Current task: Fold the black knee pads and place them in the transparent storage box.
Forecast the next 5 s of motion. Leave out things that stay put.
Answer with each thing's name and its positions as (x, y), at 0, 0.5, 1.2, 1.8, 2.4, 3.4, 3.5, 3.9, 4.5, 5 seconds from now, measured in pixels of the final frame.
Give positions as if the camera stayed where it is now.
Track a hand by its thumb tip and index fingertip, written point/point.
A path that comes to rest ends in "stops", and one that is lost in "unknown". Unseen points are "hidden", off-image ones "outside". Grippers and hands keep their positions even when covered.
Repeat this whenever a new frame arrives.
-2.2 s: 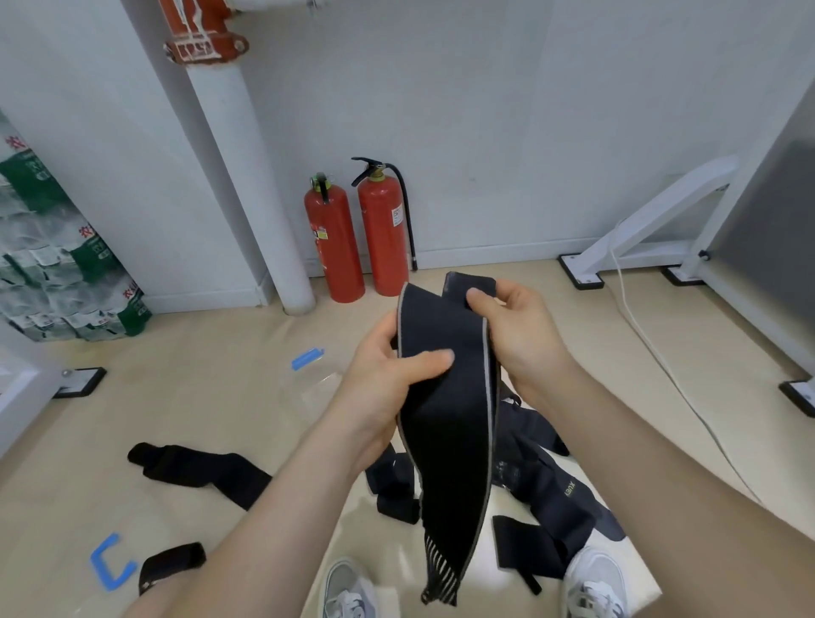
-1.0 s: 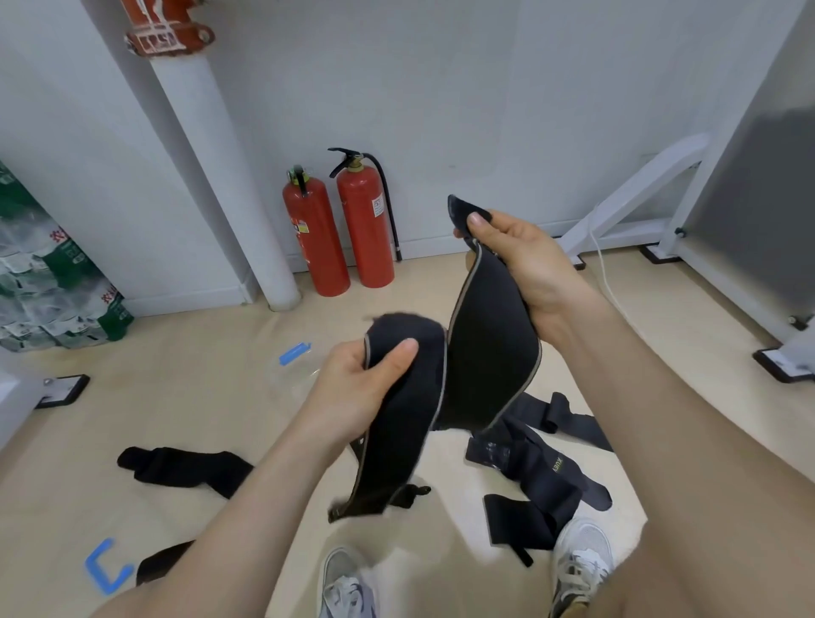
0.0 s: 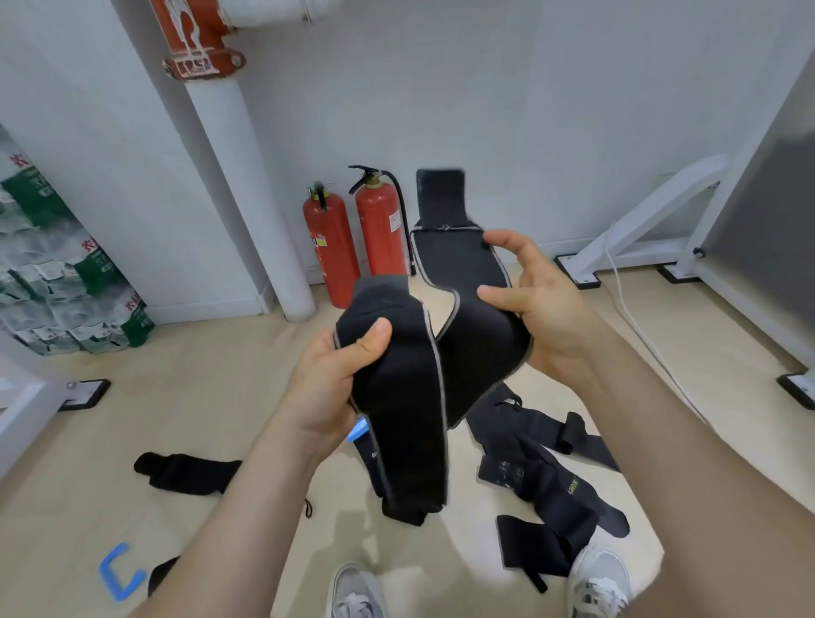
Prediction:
black knee wraps with grey edging: (427, 357) (428, 393) (411, 377) (419, 349) (426, 337) (411, 393) (410, 400) (401, 382) (419, 389) (427, 383)
left hand: (390, 326)/(402, 310) (426, 338)/(443, 329) (416, 379)/(416, 321) (392, 324)/(396, 317) (391, 371)/(379, 291) (424, 359)/(389, 358) (418, 352)/(404, 349) (390, 342)/(398, 353) (413, 342)/(412, 337) (424, 329)/(388, 322)
right hand: (473, 292)/(478, 236) (435, 306)/(415, 329) (404, 319)/(384, 338) (451, 292)/(430, 301) (449, 303)/(417, 308) (452, 307)/(423, 322) (452, 310)/(421, 324) (466, 300)/(444, 309) (456, 293)/(413, 312) (431, 320)/(414, 315)

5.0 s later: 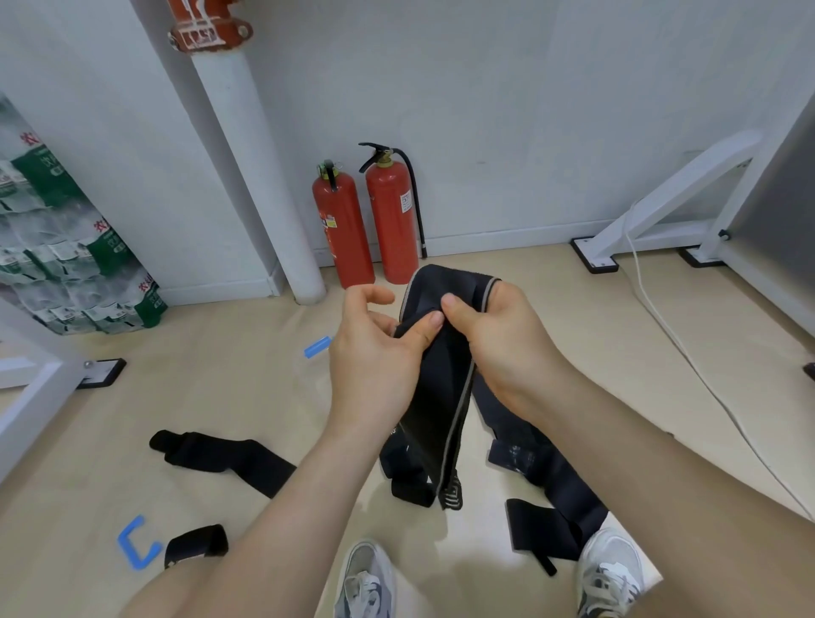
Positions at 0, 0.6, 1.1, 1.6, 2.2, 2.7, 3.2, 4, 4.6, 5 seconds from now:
black knee wraps with grey edging: (441, 363) (440, 365) (368, 295) (469, 387) (449, 381) (438, 368) (463, 359) (450, 313) (459, 305) (455, 313)
left hand: (438, 307)/(400, 300) (418, 302)/(416, 284) (407, 317)/(409, 311) (407, 286)/(417, 311) (418, 330)/(431, 300) (414, 316)/(414, 299) (434, 325)/(447, 321) (440, 341)/(419, 296) (437, 378)/(442, 323) (436, 336)/(431, 333)
right hand: (445, 298)/(427, 293) (444, 292)/(431, 302) (412, 368)/(400, 328) (461, 312)/(444, 307) (449, 325)/(446, 269) (437, 327)/(431, 319) (464, 298)/(455, 290) (455, 335)/(448, 255) (457, 332)/(457, 252) (436, 339)/(453, 245)

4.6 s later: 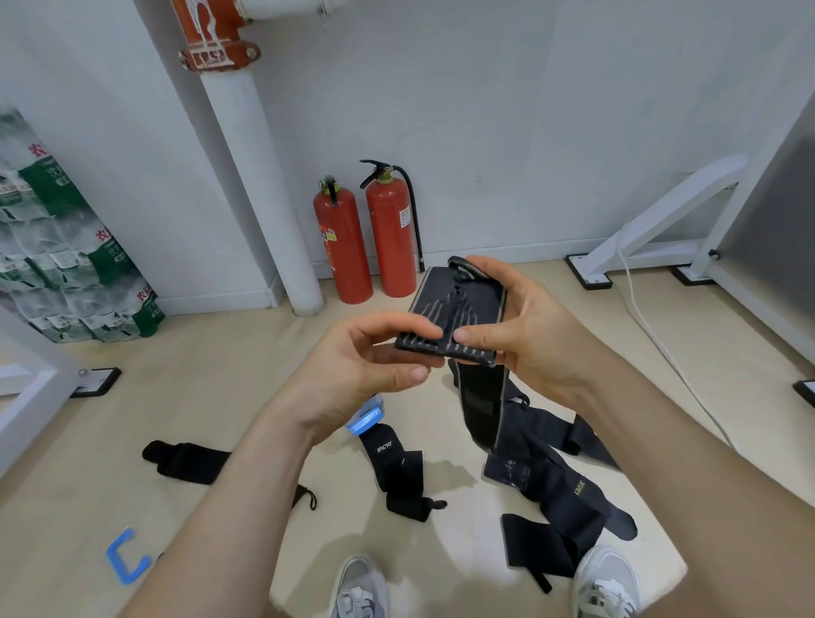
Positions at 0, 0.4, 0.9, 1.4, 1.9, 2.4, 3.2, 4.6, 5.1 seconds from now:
black knee wraps with grey edging: (456, 319) (452, 327) (448, 328) (433, 344) (440, 345) (433, 350) (426, 352) (424, 346) (417, 341)
left hand: (435, 389)/(440, 336) (434, 348)/(429, 345) (437, 348)/(428, 333) (423, 347)/(416, 339) (430, 362)/(421, 329) (432, 339)/(409, 339) (427, 317)/(415, 328) (426, 344)/(428, 320) (424, 312)/(416, 313)
right hand: (454, 345)/(454, 268) (434, 352)/(451, 262) (437, 362)/(438, 282) (433, 349)/(429, 288) (438, 336)/(434, 296) (432, 322)/(418, 304) (429, 320)/(413, 313) (435, 319)/(425, 314) (430, 321)/(427, 282)

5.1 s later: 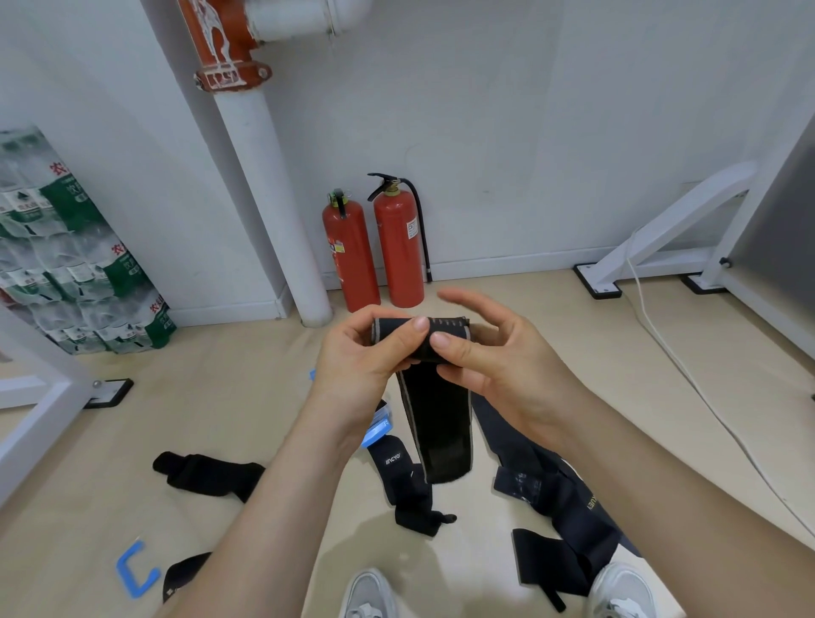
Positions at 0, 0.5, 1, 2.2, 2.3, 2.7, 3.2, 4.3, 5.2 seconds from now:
black knee wraps with grey edging: (427, 354) (445, 363) (438, 365) (449, 353) (445, 353) (449, 353) (447, 363) (445, 342) (452, 362)
left hand: (433, 326)/(425, 327) (453, 343)/(435, 343) (423, 326)/(423, 309) (425, 335)/(427, 336) (436, 332)/(438, 336) (464, 329)/(448, 329) (430, 332)/(435, 328) (420, 332)/(426, 304) (421, 318)/(433, 338)
right hand: (439, 335)/(436, 295) (449, 347)/(443, 308) (438, 358)/(436, 309) (442, 342)/(430, 311) (447, 337)/(428, 317) (463, 310)/(440, 310) (447, 333)/(424, 322) (414, 354)/(425, 318) (425, 348)/(422, 335)

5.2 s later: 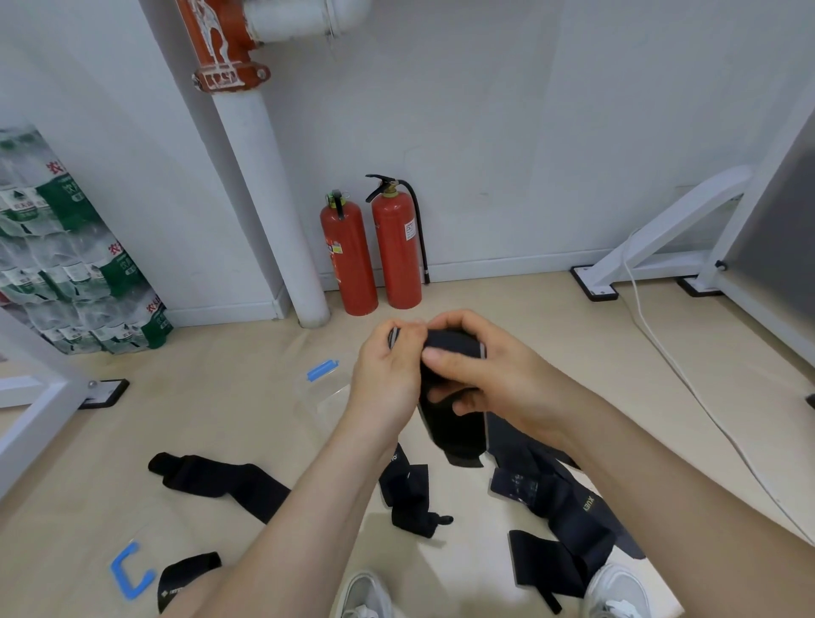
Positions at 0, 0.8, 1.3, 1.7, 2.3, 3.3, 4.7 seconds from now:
black knee wraps with grey edging: (448, 363) (417, 361) (456, 361) (470, 390) (478, 396) (472, 357) (464, 375)
left hand: (417, 319)/(430, 340) (433, 317)/(419, 327) (434, 342)/(430, 334) (447, 377)/(459, 380) (461, 403)/(458, 428) (457, 349)/(454, 304) (456, 366)/(427, 286)
right hand: (422, 349)/(418, 336) (435, 342)/(443, 320) (456, 344)/(454, 341) (483, 345)/(477, 351) (483, 345)/(476, 342) (469, 336)/(458, 318) (460, 302)/(445, 322)

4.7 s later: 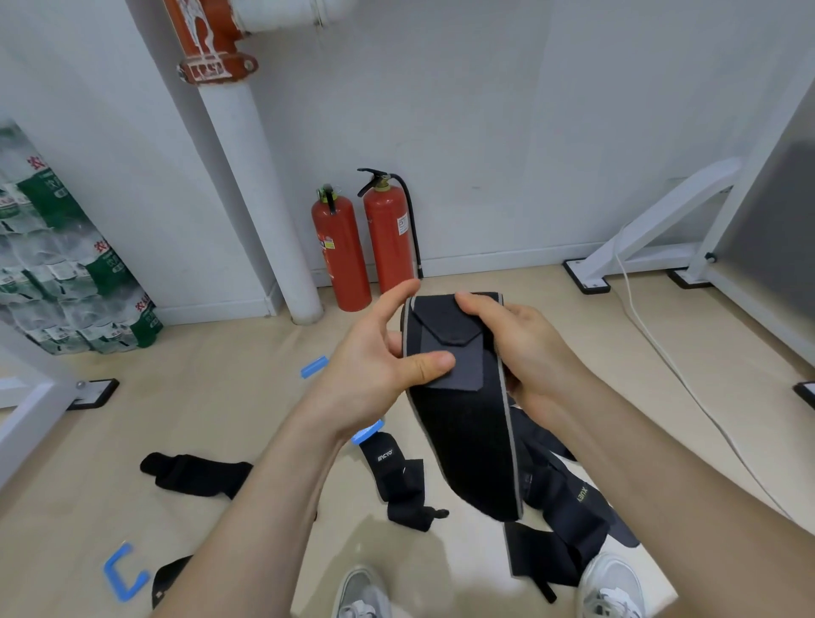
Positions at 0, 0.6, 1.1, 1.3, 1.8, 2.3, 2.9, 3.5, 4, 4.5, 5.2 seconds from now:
black knee wraps with grey edging: (458, 370) (462, 370) (436, 362) (445, 367) (431, 362) (417, 364) (405, 340) (398, 349) (405, 325) (409, 332) (431, 346)
left hand: (450, 360)/(420, 279) (451, 408)/(443, 277) (445, 388)/(436, 296) (455, 373)/(445, 316) (427, 312)/(441, 336) (453, 419)/(453, 315) (361, 272)/(424, 291) (406, 324)/(428, 293) (440, 360)/(420, 292) (431, 293)/(393, 286) (457, 346)/(445, 327)
right hand: (453, 295)/(438, 316) (480, 285)/(466, 298) (431, 301)/(431, 334) (424, 320)/(413, 349) (412, 321)/(404, 323) (416, 318)/(419, 376) (423, 316)/(437, 366) (423, 317)/(418, 344) (430, 297)/(417, 357) (421, 320)/(415, 348) (426, 353)/(406, 376)

